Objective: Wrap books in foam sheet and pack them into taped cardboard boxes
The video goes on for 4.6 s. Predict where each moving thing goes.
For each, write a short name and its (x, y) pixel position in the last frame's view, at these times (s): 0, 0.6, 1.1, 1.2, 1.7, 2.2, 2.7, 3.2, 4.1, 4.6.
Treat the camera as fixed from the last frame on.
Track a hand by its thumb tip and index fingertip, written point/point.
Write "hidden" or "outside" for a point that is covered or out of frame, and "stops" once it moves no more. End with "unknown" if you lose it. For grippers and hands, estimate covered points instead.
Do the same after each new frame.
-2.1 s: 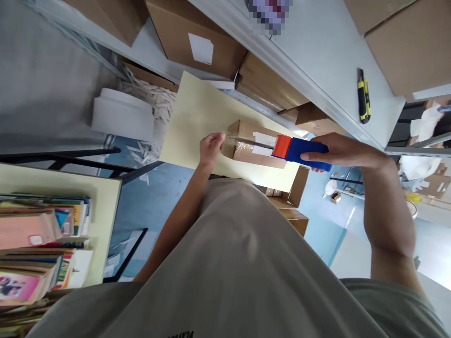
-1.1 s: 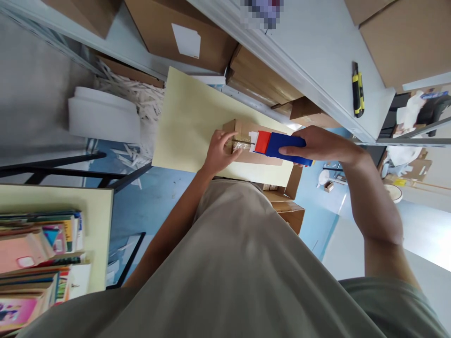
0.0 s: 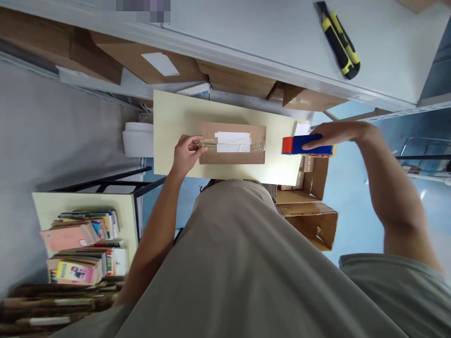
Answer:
small brown cardboard box: (233, 144) (228, 144) (234, 144) (235, 144) (221, 131) (207, 131) (203, 135) stops
blue and orange tape dispenser: (307, 145) (277, 146) (275, 137) (276, 136) (269, 142) (248, 155) (251, 169) (261, 180) (254, 192) (251, 184)
left hand: (207, 148)/(203, 140) (203, 143)/(196, 137) (209, 143)/(205, 146) (210, 142)/(205, 149) (191, 141)/(190, 139) (183, 153)/(180, 148) (196, 173)/(187, 161) (247, 195)/(247, 189) (240, 205)/(238, 197) (233, 183)/(232, 183)
right hand: (299, 151)/(313, 149) (269, 152)/(277, 145) (261, 141)/(264, 151) (268, 133)/(269, 146) (266, 141)/(265, 150) (245, 153)/(244, 157) (247, 177)/(254, 169) (257, 194)/(258, 183) (254, 207)/(253, 192) (252, 193)/(254, 179)

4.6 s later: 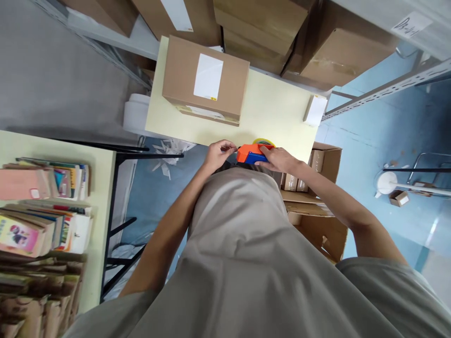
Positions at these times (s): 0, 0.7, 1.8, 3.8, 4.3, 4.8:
small brown cardboard box: (206, 81) (206, 81) (210, 78) (199, 94) (205, 95) (214, 93)
blue and orange tape dispenser: (254, 155) (272, 132) (269, 134) (223, 137) (262, 118) (237, 139)
left hand: (234, 149)/(233, 149) (222, 120)/(220, 121) (234, 109)/(230, 115) (228, 87)/(203, 57) (236, 98)/(219, 62) (246, 120)/(249, 109)
right hand: (255, 163)/(259, 151) (267, 140)/(276, 132) (262, 145)/(265, 138) (229, 143)/(222, 140) (263, 126)/(261, 120) (240, 145)/(233, 143)

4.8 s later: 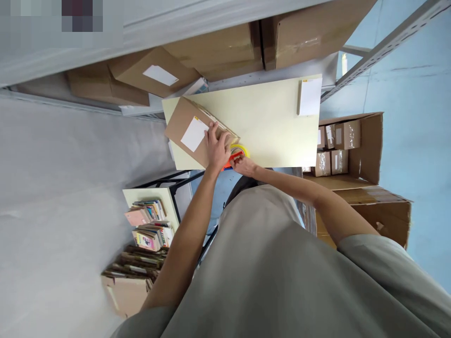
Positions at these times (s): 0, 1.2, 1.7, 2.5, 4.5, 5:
small brown cardboard box: (200, 133) (202, 135) (199, 139) (199, 139) (236, 130) (241, 119)
blue and orange tape dispenser: (235, 158) (246, 118) (170, 26) outside outside outside
left hand: (233, 144)/(232, 132) (232, 152)/(237, 141) (146, 63)/(129, 16) (184, 82)/(175, 50) (222, 134)/(222, 134) (227, 146)/(221, 138)
right hand: (237, 164)/(234, 161) (236, 127)/(242, 124) (147, 46)/(178, 34) outside (265, 127)/(270, 137) (269, 145)/(273, 124)

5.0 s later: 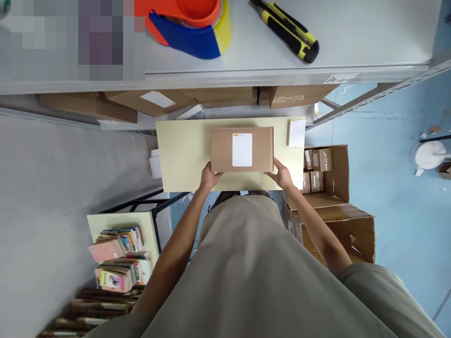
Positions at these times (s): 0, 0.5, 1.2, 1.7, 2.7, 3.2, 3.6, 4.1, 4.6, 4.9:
white adhesive label with yellow mark: (297, 132) (297, 132) (295, 132) (298, 130) (301, 180) (284, 157) (279, 161) (270, 167) (221, 174) (187, 178)
left hand: (223, 171)/(218, 163) (215, 149)/(214, 137) (281, 145)/(286, 131) (289, 149)/(292, 130) (294, 155)/(292, 145) (266, 165)/(264, 166) (261, 169)/(257, 171) (261, 174)/(256, 175) (229, 180)/(230, 178) (188, 185)/(193, 184)
right hand: (264, 172)/(267, 154) (291, 136)/(292, 118) (297, 127)/(292, 128) (305, 134)/(296, 131) (295, 182)/(296, 182) (290, 143)/(292, 139) (282, 148)/(286, 143) (273, 148)/(277, 143) (217, 187)/(227, 179) (177, 184)/(192, 184)

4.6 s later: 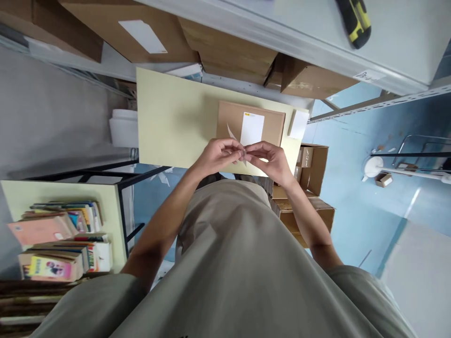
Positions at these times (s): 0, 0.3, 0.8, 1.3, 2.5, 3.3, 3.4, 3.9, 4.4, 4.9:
white adhesive label with yellow mark: (237, 146) (187, 145) (175, 131) (183, 130) (255, 138) (258, 140) (256, 141) (254, 138) (251, 132) (251, 132)
white label backing paper: hidden hidden (66, 110) (4, 51) hidden hidden hidden hidden hidden hidden
left hand: (248, 154)/(244, 154) (199, 152)/(200, 154) (72, 112)/(71, 117) (103, 82)/(92, 88) (247, 138)/(240, 145) (242, 137)/(238, 140) (243, 137)/(239, 140) (245, 136)/(242, 139) (243, 127)/(242, 133) (242, 126)/(241, 134)
right hand: (243, 157)/(244, 153) (188, 148)/(200, 152) (182, 140)/(193, 146) (192, 143)/(200, 148) (262, 141)/(260, 148) (266, 147)/(265, 153) (265, 147)/(265, 154) (263, 138)/(264, 146) (257, 127)/(259, 137) (258, 130)/(258, 137)

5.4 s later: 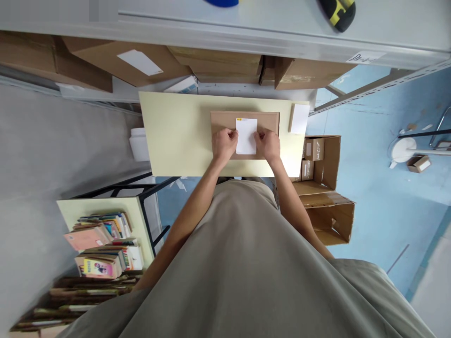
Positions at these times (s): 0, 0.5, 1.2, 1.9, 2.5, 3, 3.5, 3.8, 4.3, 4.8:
small brown cardboard box: (245, 135) (245, 135) (245, 135) (245, 135) (245, 135) (246, 135) (247, 134) (246, 134) (246, 134) (249, 159)
white adhesive label with yellow mark: (246, 136) (246, 136) (244, 137) (246, 136) (247, 137) (247, 137) (247, 137) (247, 137) (248, 135) (245, 183)
left hand: (237, 130)/(237, 138) (237, 131)/(238, 138) (243, 145)/(246, 126) (241, 166)/(241, 147) (225, 165)/(203, 145) (233, 153)/(219, 140) (229, 152)/(219, 141) (229, 152)/(218, 141) (229, 160)/(223, 152) (220, 156)/(222, 152)
right hand: (255, 132)/(255, 139) (255, 134)/(255, 139) (246, 141)/(246, 123) (240, 147)/(245, 124) (272, 164)/(284, 146) (239, 169)/(243, 147) (242, 142)/(246, 125) (241, 139)/(249, 121) (272, 154)/(273, 147) (281, 164)/(278, 156)

